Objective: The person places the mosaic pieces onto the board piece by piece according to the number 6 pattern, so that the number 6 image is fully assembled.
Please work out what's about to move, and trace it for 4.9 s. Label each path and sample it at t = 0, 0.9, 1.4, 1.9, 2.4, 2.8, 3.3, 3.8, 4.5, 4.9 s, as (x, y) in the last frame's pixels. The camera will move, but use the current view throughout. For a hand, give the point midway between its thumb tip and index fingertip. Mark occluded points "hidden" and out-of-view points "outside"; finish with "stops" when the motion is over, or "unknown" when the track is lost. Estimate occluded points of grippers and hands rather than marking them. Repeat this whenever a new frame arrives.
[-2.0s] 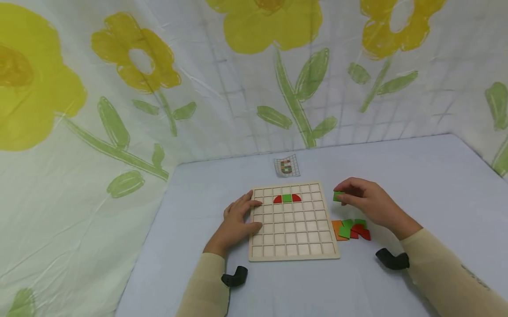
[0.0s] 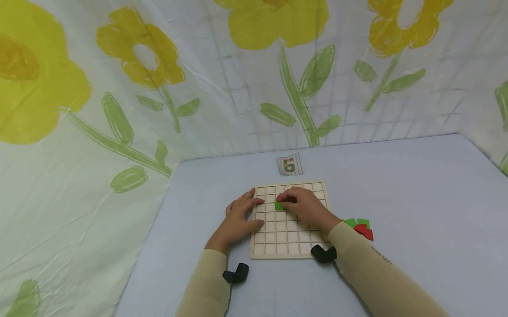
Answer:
green square mosaic tile: (347, 232) (347, 232) (347, 232) (347, 232) (347, 232) (347, 232) (347, 232) (347, 232) (346, 222) (347, 217)
right hand: (276, 203) (275, 203) (273, 198) (278, 196) (300, 190) (318, 188) (331, 198) (334, 212) (334, 219) (336, 215)

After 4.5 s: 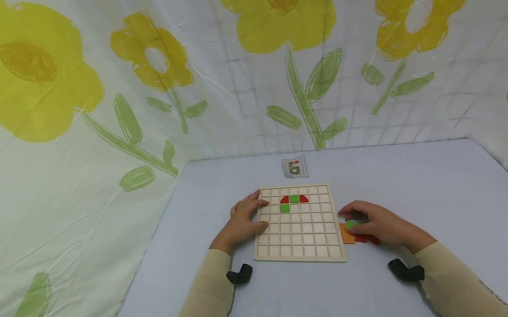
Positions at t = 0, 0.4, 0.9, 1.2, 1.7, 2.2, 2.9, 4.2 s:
green square mosaic tile: (351, 225) (352, 220) (355, 218) (354, 217) (351, 211) (348, 208) (342, 207) (295, 202)
right hand: (339, 222) (342, 218) (345, 213) (347, 215) (345, 211) (345, 206) (338, 206) (292, 200)

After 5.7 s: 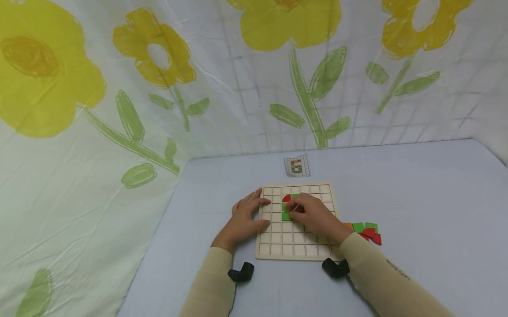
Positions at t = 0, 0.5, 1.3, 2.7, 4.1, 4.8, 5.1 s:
right hand: (285, 212) (282, 210) (289, 189) (339, 191) (340, 230) (340, 228) (342, 226)

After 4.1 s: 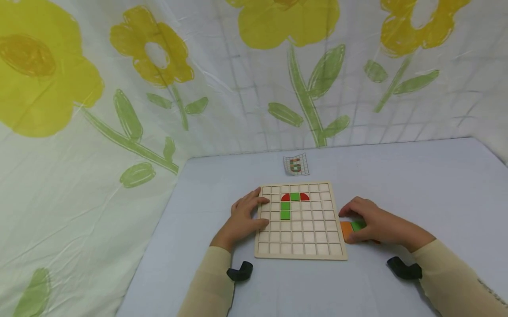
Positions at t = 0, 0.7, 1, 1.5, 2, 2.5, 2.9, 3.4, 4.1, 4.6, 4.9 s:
orange square mosaic tile: (346, 227) (347, 224) (348, 224) (347, 217) (346, 212) (344, 212) (338, 212) (329, 212) (303, 206) (289, 206) (286, 212)
right hand: (339, 229) (339, 227) (341, 225) (341, 216) (343, 213) (342, 211) (336, 211) (326, 212) (300, 206) (287, 206) (283, 211)

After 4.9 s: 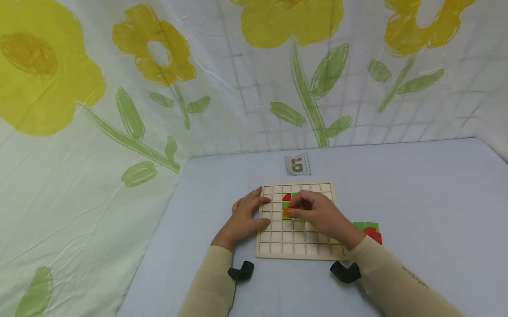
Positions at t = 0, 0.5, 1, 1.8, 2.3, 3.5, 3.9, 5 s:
orange square mosaic tile: (288, 212) (288, 220) (287, 225) stops
right hand: (285, 211) (285, 220) (284, 223) (284, 221) (283, 215) (309, 184) (321, 184) (362, 199)

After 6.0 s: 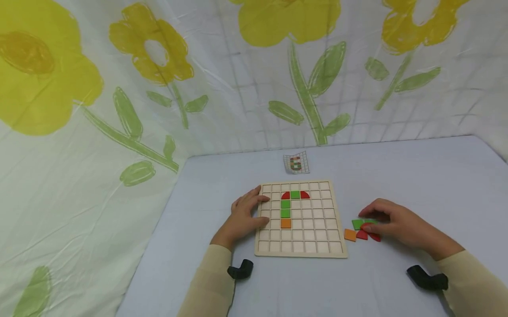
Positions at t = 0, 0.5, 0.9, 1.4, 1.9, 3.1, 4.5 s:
red quarter-circle mosaic tile: (367, 227) (367, 222) (368, 219) (369, 210) (373, 206) (353, 214) (296, 226)
right hand: (358, 222) (360, 223) (360, 219) (363, 212) (365, 207) (348, 216) (290, 228)

